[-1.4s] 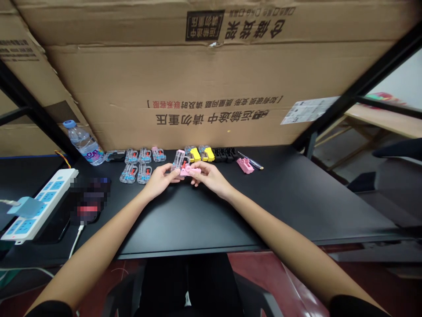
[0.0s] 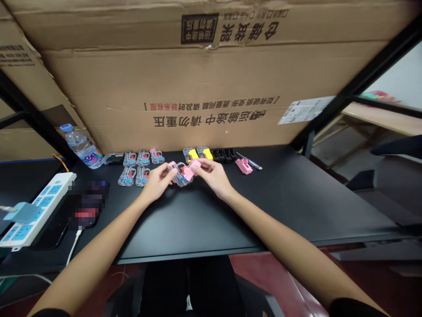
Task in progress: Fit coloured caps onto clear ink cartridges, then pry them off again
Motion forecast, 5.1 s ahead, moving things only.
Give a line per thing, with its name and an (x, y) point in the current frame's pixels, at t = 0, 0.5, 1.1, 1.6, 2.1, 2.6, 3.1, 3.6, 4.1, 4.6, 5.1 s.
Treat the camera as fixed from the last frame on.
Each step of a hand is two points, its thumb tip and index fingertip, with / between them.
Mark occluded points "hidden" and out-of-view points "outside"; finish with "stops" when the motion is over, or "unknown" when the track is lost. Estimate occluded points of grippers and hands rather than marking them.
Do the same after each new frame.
clear ink cartridge: (177, 173) (175, 172) (178, 180) (180, 181) (177, 171) (176, 169) (173, 158) stops
pink cap: (191, 170) (189, 169) (188, 178) (186, 176) (182, 172) (182, 171) (179, 158) stops
clear ink cartridge: (142, 176) (142, 176) (142, 176) (142, 176) (142, 176) (142, 176) (142, 176) (157, 180) (175, 184) (178, 185) (176, 176)
left hand: (178, 168)/(175, 173) (179, 169)/(174, 175) (181, 170)/(179, 176) (184, 175)/(182, 178) (177, 182)/(181, 177) (174, 181)/(178, 182) (175, 183)/(179, 179) (159, 172)/(159, 173) (174, 171)/(176, 172) (167, 182)/(179, 176) (179, 177)/(178, 166)
right hand: (191, 166)/(190, 162) (190, 166)/(193, 159) (188, 170)/(190, 163) (188, 171)/(187, 163) (187, 180)/(181, 179) (186, 182)/(179, 182) (188, 180)/(181, 173) (187, 182)/(181, 179) (189, 181)/(181, 174) (185, 184)/(180, 182) (184, 183)/(179, 175)

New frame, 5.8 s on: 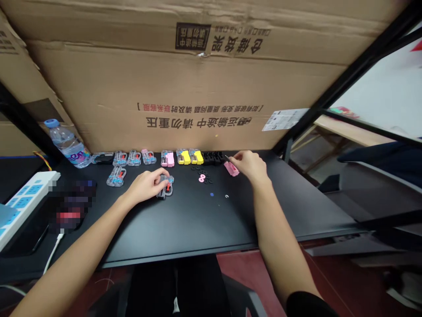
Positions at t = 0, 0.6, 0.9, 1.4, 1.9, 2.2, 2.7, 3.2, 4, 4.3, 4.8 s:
clear ink cartridge: (166, 186) (157, 180) hidden hidden hidden hidden hidden hidden hidden hidden hidden
pink cap: (231, 167) (190, 183) (172, 188) stops
small pink ring: (202, 177) hidden hidden hidden (188, 182) hidden hidden hidden hidden hidden hidden
left hand: (167, 182)/(167, 180) (162, 176)/(164, 177) (177, 195)/(173, 177) (175, 199)/(173, 181) (174, 197)/(176, 180) (174, 196)/(174, 178) (172, 194)/(177, 175) (172, 194)/(177, 174) stops
right hand: (229, 159)/(232, 162) (183, 177)/(188, 180) (175, 181)/(175, 180) (201, 179)/(200, 181) (189, 182)/(186, 183) (191, 181)/(186, 183) (173, 180)/(172, 179) (172, 180)/(175, 178) (174, 181)/(180, 172) stops

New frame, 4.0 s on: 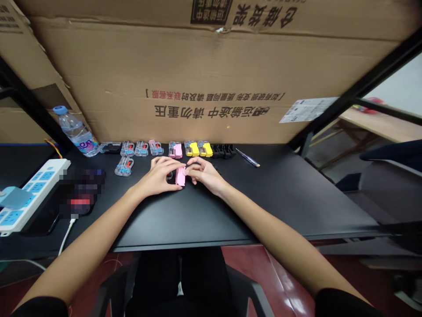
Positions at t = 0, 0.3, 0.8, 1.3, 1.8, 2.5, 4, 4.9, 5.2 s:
pink cap: (181, 177) (180, 177) (181, 178) (177, 176) (175, 179) (178, 189) (183, 178) (177, 176) (177, 176)
left hand: (181, 187)/(187, 167) (181, 188)/(186, 168) (182, 188)/(186, 169) (179, 169)/(181, 173) (180, 169)/(175, 171) (179, 174)/(173, 177) (183, 189)/(187, 173) (181, 185)/(182, 169) (181, 185)/(182, 169)
right hand: (183, 172)/(189, 164) (181, 172)/(187, 166) (182, 173)/(188, 166) (183, 178)/(181, 175) (181, 177)/(178, 170) (194, 165)/(190, 162) (187, 183)/(189, 180) (188, 177)/(185, 177) (188, 177)/(184, 177)

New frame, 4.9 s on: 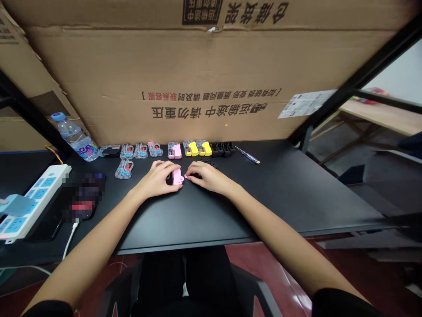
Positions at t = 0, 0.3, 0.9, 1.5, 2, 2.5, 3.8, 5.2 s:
clear ink cartridge: hidden hidden hidden hidden hidden (162, 172) (168, 173) (173, 174)
pink cap: (177, 177) (177, 177) (177, 177) (177, 177) (178, 177) (182, 178) (185, 170) (186, 169)
left hand: (181, 186)/(182, 170) (181, 185)/(181, 169) (181, 184)/(181, 169) (181, 184)/(182, 169) (181, 186)/(184, 169) (162, 162)/(165, 161) (171, 171)/(167, 165) (178, 168)/(176, 167)
right hand: (188, 177)/(185, 178) (188, 177)/(184, 177) (183, 173)/(181, 173) (178, 177)/(178, 176) (180, 179)/(182, 169) (185, 169)/(183, 167) (186, 171)/(182, 165) (183, 172)/(178, 162)

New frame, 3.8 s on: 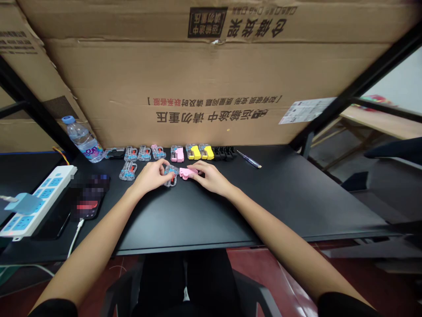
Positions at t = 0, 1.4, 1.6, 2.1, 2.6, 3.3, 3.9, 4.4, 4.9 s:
clear ink cartridge: (171, 175) (176, 177) (176, 176) (175, 174) (175, 174) (180, 166) stops
pink cap: (187, 173) (189, 172) (188, 171) (188, 171) (187, 172) (194, 168) (189, 169) stops
left hand: (174, 174)/(170, 167) (182, 171)/(179, 170) (181, 169)/(178, 169) (180, 168)/(178, 166) (180, 170)/(180, 165) (173, 165)/(175, 157) (179, 167)/(177, 161) stops
right hand: (189, 174)/(184, 168) (185, 175)/(181, 165) (186, 175)/(180, 165) (186, 176)/(180, 166) (185, 176)/(179, 165) (191, 165)/(187, 161) (188, 167)/(188, 163) (186, 172)/(187, 172) (186, 171)/(188, 173)

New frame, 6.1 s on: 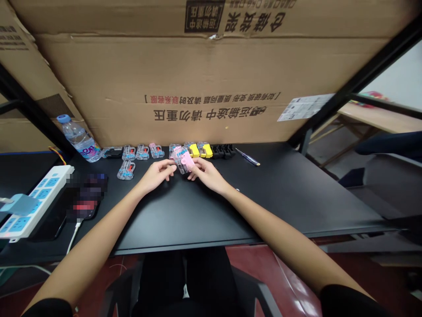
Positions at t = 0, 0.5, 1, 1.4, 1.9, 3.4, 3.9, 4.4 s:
clear ink cartridge: (179, 159) (179, 157) (179, 165) (180, 162) (189, 149) (178, 159) (173, 159) (175, 170)
pink cap: (188, 161) (187, 162) (186, 166) (188, 164) (196, 151) (185, 162) (187, 161) (189, 167)
clear ink cartridge: (156, 151) (156, 151) (156, 151) (156, 151) (157, 151) (171, 177) stops
left hand: (178, 167)/(178, 166) (177, 167)/(176, 171) (181, 168)/(175, 177) (179, 170)/(181, 173) (165, 168)/(167, 161) (177, 168)/(173, 154) (171, 162)/(172, 152) (179, 167)/(178, 156)
right hand: (186, 165)/(185, 165) (187, 164)/(187, 171) (185, 165)/(189, 175) (186, 165)/(185, 170) (196, 158)/(195, 160) (184, 173)/(180, 164) (190, 162)/(187, 159) (184, 171)/(182, 166)

